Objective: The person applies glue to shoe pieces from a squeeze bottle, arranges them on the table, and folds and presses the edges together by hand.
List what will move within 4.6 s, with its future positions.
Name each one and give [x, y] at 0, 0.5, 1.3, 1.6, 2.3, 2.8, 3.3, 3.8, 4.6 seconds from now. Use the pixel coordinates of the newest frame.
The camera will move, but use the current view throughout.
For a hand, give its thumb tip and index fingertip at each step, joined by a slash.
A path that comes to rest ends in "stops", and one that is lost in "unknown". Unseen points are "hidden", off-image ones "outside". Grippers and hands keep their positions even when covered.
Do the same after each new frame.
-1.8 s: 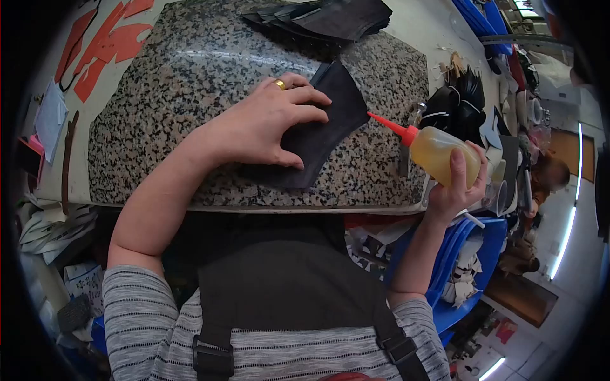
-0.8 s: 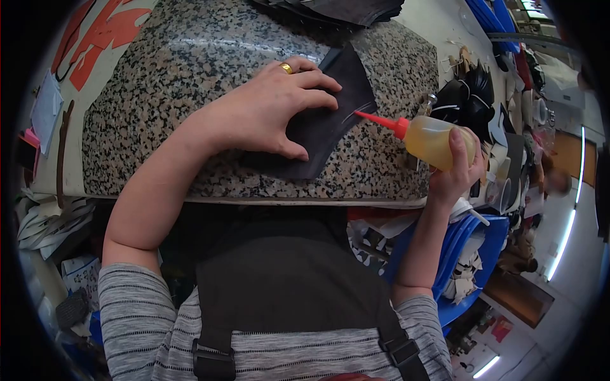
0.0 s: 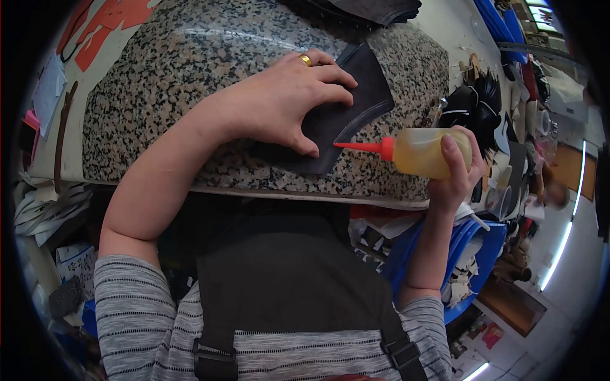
glue squeeze bottle with red nozzle: [422, 152] [409, 167] [446, 84] [437, 87] [418, 115] [414, 124] [392, 144] [370, 161] [423, 147]
curved black leather shoe piece: [330, 116] [330, 116] [330, 116] [330, 116] [330, 116] [330, 116] [330, 116] [330, 116] outside
left hand: [305, 138]/[346, 98] [305, 140]/[348, 98] [307, 98]/[324, 79] [300, 96]/[323, 80] [304, 88]/[311, 78] [309, 86]/[311, 78] [308, 89]/[304, 82] [309, 89]/[304, 84] unknown
right hand: [448, 137]/[449, 129] [430, 154]/[435, 139] [473, 72]/[469, 76] [463, 72]/[459, 76] [446, 96]/[442, 99] [443, 109]/[439, 110] [422, 127]/[423, 125] [398, 148]/[404, 139] [457, 154]/[443, 131]

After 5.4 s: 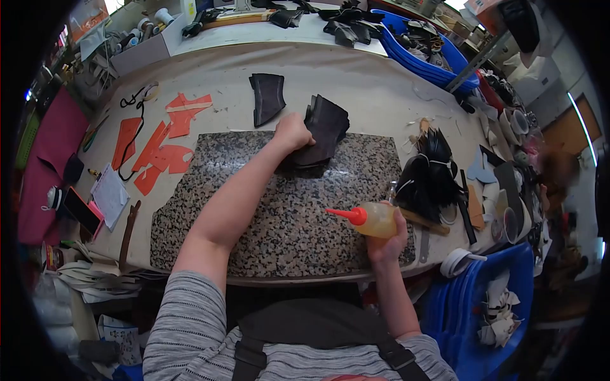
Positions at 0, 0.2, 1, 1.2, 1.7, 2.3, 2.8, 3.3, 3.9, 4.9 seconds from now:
glue squeeze bottle with red nozzle: [376, 220] [381, 190] [388, 180] [400, 216] [389, 240] [382, 231] [369, 232] [360, 234] [349, 239] [359, 178]
curved black leather shoe piece: [324, 130] [332, 135] [320, 141] [304, 220] [299, 225] [294, 226] stops
left hand: [312, 143]/[301, 133] [313, 127]/[309, 134] [309, 137]/[313, 135] [284, 228]/[284, 216] [286, 228]/[302, 200] unknown
right hand: [400, 210]/[383, 201] [402, 178]/[380, 173] [410, 170]/[389, 161] [427, 204]/[405, 198] [402, 234]/[414, 232] [392, 223]/[403, 222] [380, 218]/[388, 216] [369, 219]/[378, 216] [356, 223]/[365, 218] [369, 158]/[374, 163]

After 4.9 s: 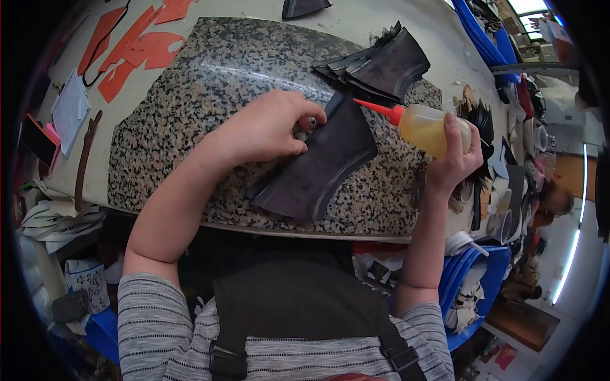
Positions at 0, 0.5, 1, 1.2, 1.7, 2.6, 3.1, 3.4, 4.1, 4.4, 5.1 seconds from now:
glue squeeze bottle with red nozzle: [427, 130] [415, 134] [401, 156] [393, 165] [374, 187] [362, 233] [444, 208] [440, 202] [426, 149] [385, 125] [439, 230]
curved black leather shoe piece: [319, 164] [319, 164] [319, 164] [319, 164] [319, 164] [320, 165] outside outside stops
curved black leather shoe piece: [393, 66] [393, 66] [393, 66] [393, 66] [393, 66] [393, 66] [393, 66] [393, 66] [401, 54] [375, 18] [343, 170]
left hand: [302, 144]/[318, 121] [305, 134]/[314, 118] [306, 127]/[310, 119] [307, 127]/[309, 117] [306, 134]/[311, 120] [313, 136]/[315, 125] outside outside [391, 45]/[390, 46] [365, 6]/[368, 11] [318, 169]/[351, 134]
right hand: [452, 113]/[450, 119] [436, 116]/[434, 119] [421, 139]/[422, 140] [416, 148]/[418, 148] [396, 172]/[403, 166] [391, 229]/[393, 206] [477, 204]/[465, 189] [470, 198]/[457, 186] [459, 138]/[433, 105] [417, 113]/[391, 91] [467, 225]/[458, 209]

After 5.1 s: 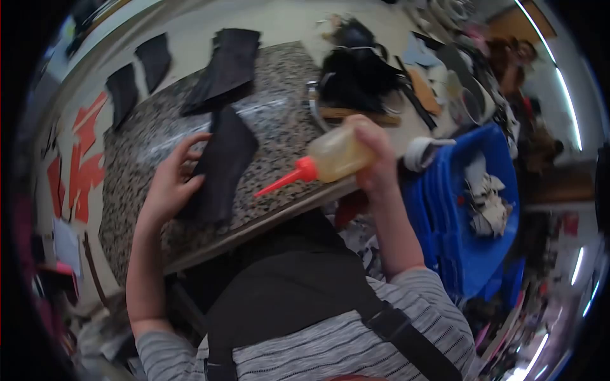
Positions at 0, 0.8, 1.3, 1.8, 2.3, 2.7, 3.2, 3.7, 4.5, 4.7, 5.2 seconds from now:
glue squeeze bottle with red nozzle: [336, 154] [315, 137] [301, 141] [278, 155] [271, 160] [263, 191] [272, 98] [264, 106] [263, 128] [263, 120] [250, 154]
left hand: [201, 179]/[206, 140] [207, 173]/[208, 153] [207, 173]/[207, 154] [207, 172]/[207, 153] [208, 172]/[207, 155] [207, 173]/[206, 155] [194, 164]/[195, 154] stops
right hand: [361, 129]/[346, 122] [323, 120]/[336, 116] [306, 121]/[318, 116] [279, 131]/[292, 122] [269, 139]/[285, 128] [261, 177]/[274, 156] [273, 75]/[285, 73] [263, 80]/[273, 83] [263, 106]/[275, 102] [264, 100]/[277, 96] [251, 136]/[266, 131]

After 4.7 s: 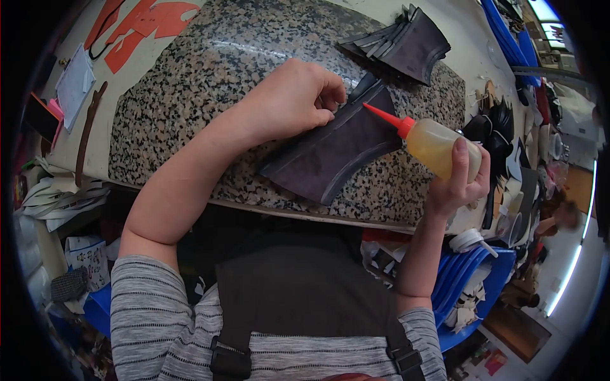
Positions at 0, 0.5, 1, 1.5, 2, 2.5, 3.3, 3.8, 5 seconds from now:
glue squeeze bottle with red nozzle: [437, 148] [411, 171] [386, 191] [351, 211] [468, 211] [466, 228] [452, 291] [527, 270] [485, 230]
curved black leather shoe piece: [338, 146] [338, 146] [338, 146] [338, 146] [335, 90] outside stops
curved black leather shoe piece: [418, 48] [418, 48] [418, 48] [418, 48] [418, 48] [418, 48] [418, 48] [418, 48] [456, 21]
left hand: [325, 110]/[338, 98] [322, 110]/[335, 100] [324, 112]/[333, 100] [325, 114]/[334, 98] [332, 74]/[341, 65] outside [476, 180]/[469, 175] [433, 170]/[425, 166] [462, 13]/[456, 20]
right hand: [460, 139]/[464, 141] [436, 164]/[441, 165] [410, 187]/[420, 182] [368, 214]/[389, 199] [496, 224]/[490, 201] [485, 235]/[481, 221] [464, 294]/[457, 285] [535, 275]/[534, 259] [504, 234]/[495, 217]

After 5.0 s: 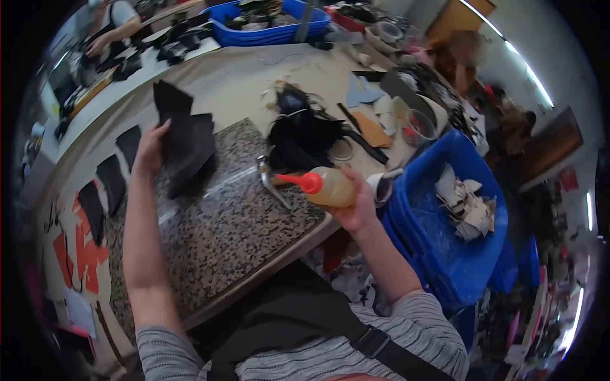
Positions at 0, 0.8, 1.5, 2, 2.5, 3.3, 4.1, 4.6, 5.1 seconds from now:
glue squeeze bottle with red nozzle: [329, 187] [265, 225] [253, 200] [249, 198] [242, 206] [228, 227] [235, 200] [216, 176] [217, 190]
curved black leather shoe piece: [176, 124] [198, 242] [199, 244] [199, 244] [199, 244] [199, 244] [199, 252] stops
left hand: [170, 118]/[178, 119] [192, 246]/[187, 230] [191, 246]/[185, 229] [191, 246]/[185, 230] [191, 245]/[185, 229] [192, 246]/[185, 230] [185, 242]/[182, 231] stops
right hand: [347, 167]/[328, 169] [268, 221]/[282, 202] [250, 187]/[262, 178] [243, 178]/[253, 174] [234, 189]/[243, 185] [217, 212]/[227, 201] [228, 184]/[238, 176] [208, 157]/[217, 156] [207, 171]/[216, 169]

